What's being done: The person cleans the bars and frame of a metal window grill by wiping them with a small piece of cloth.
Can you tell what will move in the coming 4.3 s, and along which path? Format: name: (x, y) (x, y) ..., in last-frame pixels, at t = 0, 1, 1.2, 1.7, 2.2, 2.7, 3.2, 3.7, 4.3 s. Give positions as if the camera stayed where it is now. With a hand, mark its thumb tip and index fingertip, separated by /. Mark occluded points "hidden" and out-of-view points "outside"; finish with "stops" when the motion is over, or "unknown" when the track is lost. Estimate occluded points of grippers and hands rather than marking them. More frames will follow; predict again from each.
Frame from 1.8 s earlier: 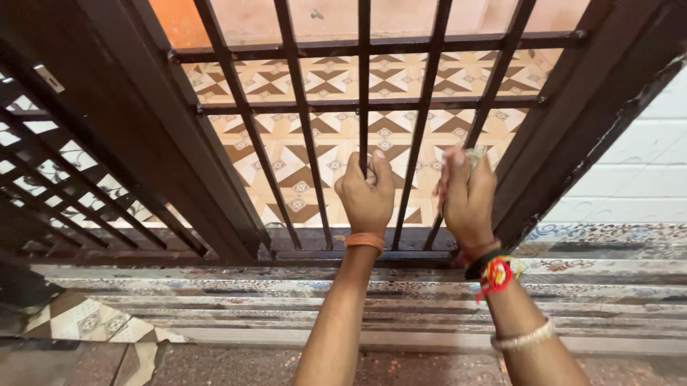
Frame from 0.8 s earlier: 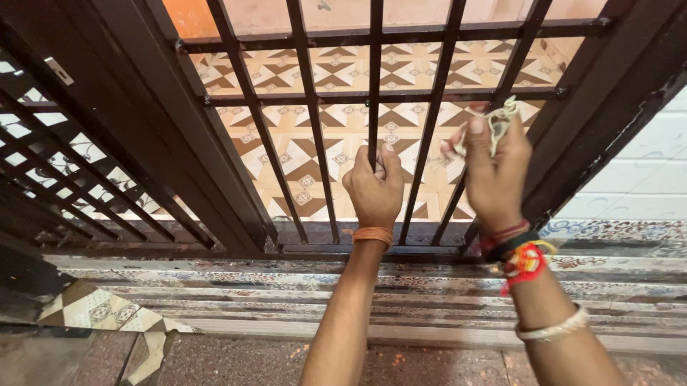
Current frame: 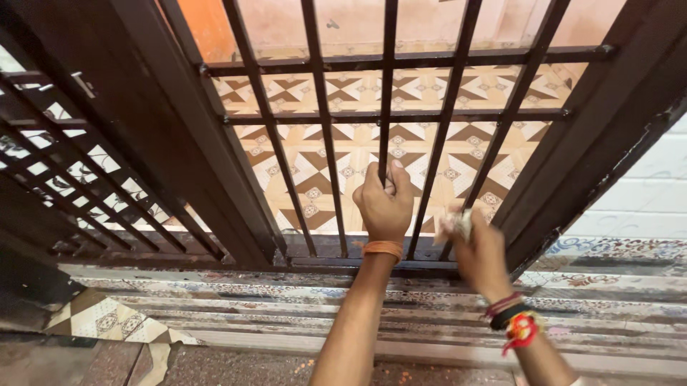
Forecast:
small off-white cloth: (458, 223) (468, 207) (493, 162) (453, 252) (508, 148) (457, 249) (484, 177) (457, 239) (494, 157)
right hand: (449, 228)/(453, 213) (453, 204)/(473, 185) (477, 157)/(479, 146) (442, 245)/(444, 242) (491, 139)/(482, 144) (444, 243)/(445, 246) (469, 165)/(476, 158) (441, 226)/(441, 233) (470, 143)/(467, 145)

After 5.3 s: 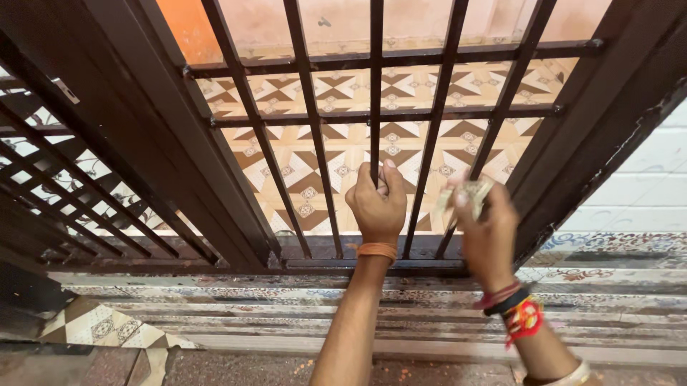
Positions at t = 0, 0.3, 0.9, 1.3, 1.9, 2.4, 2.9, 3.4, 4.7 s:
small off-white cloth: (468, 197) (479, 175) (449, 244) (451, 243) (466, 295) (464, 276) (532, 175) (477, 249) (545, 156)
left hand: (390, 161)/(387, 180) (392, 161)/(389, 179) (400, 160)/(396, 179) (399, 160)/(395, 179) (397, 159)/(394, 175) (399, 160)/(398, 170) (396, 163)/(395, 181) stops
right hand: (458, 194)/(459, 186) (470, 166)/(456, 165) (444, 240)/(440, 244) (443, 243)/(441, 240) (453, 290)/(455, 282) (465, 282)/(472, 272) (528, 184)/(547, 166) (476, 250)/(482, 244) (519, 159)/(570, 136)

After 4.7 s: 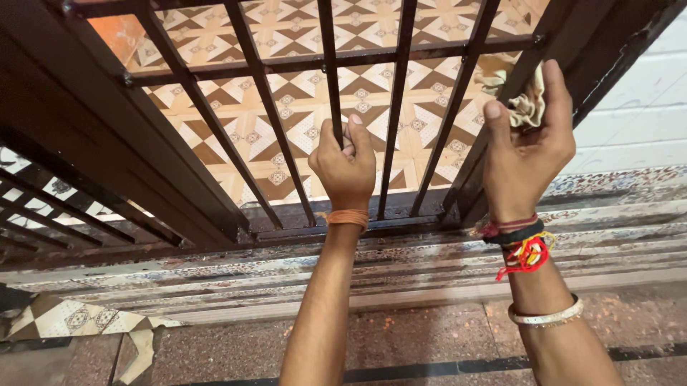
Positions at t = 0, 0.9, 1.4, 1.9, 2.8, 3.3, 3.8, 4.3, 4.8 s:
small off-white cloth: (517, 96) (520, 109) (456, 173) (512, 134) (476, 176) (454, 135) (447, 170) (428, 174) (451, 118)
right hand: (489, 102)/(544, 71) (489, 135)/(534, 83) (467, 180)/(467, 163) (493, 132)/(521, 108) (465, 182)/(480, 163) (455, 147)/(454, 128) (438, 160)/(452, 148) (432, 170)/(433, 172) (449, 111)/(466, 85)

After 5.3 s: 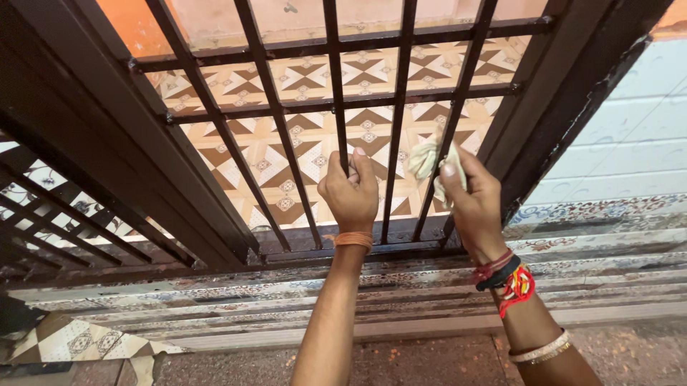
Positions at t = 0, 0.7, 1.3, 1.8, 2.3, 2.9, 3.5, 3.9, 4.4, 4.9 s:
small off-white cloth: (435, 164) (438, 149) (428, 178) (431, 174) (432, 173) (438, 160) (426, 204) (421, 211) (418, 218) (437, 157)
right hand: (447, 170)/(443, 145) (441, 161)/(452, 121) (426, 176)/(428, 163) (430, 171)/(432, 157) (434, 172)/(431, 162) (436, 171)/(443, 129) (424, 196)/(427, 203) (424, 202)/(425, 210) (420, 205)/(420, 207) (441, 146)/(439, 132)

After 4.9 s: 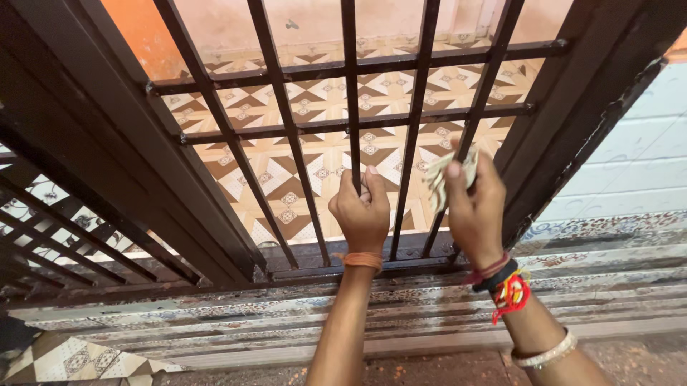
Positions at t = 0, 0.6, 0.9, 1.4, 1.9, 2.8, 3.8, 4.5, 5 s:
small off-white cloth: (449, 176) (420, 255) (436, 218) (432, 228) (439, 203) (415, 252) (413, 252) (431, 210) (412, 256)
right hand: (454, 165)/(451, 150) (423, 242)/(422, 237) (435, 205)/(433, 194) (431, 213)/(427, 215) (429, 213)/(437, 177) (415, 241)/(416, 235) (413, 240)/(416, 240) (426, 195)/(421, 201) (408, 243)/(414, 235)

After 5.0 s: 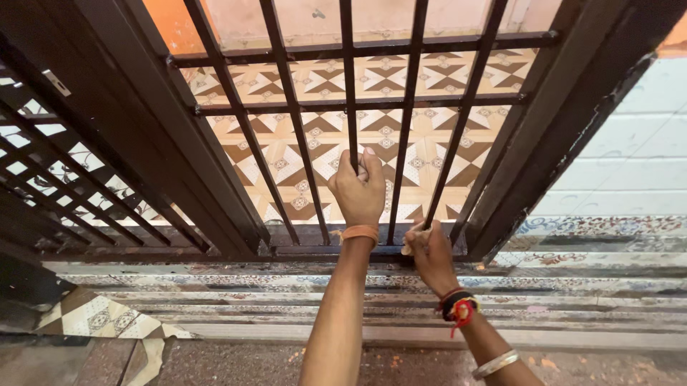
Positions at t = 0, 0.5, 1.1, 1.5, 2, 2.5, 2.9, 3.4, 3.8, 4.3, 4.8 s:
small off-white cloth: (412, 242) (437, 152) (419, 228) (418, 233) (448, 152) (428, 202) (416, 238) (436, 166) (429, 172) (421, 203) (414, 239)
right hand: (409, 230)/(416, 223) (437, 135)/(433, 141) (416, 221)/(418, 220) (414, 228)/(418, 221) (445, 147)/(452, 145) (427, 195)/(434, 196) (418, 233)/(421, 231) (436, 159)/(444, 147) (432, 162)/(438, 160) (425, 193)/(433, 193) (415, 229)/(423, 228)

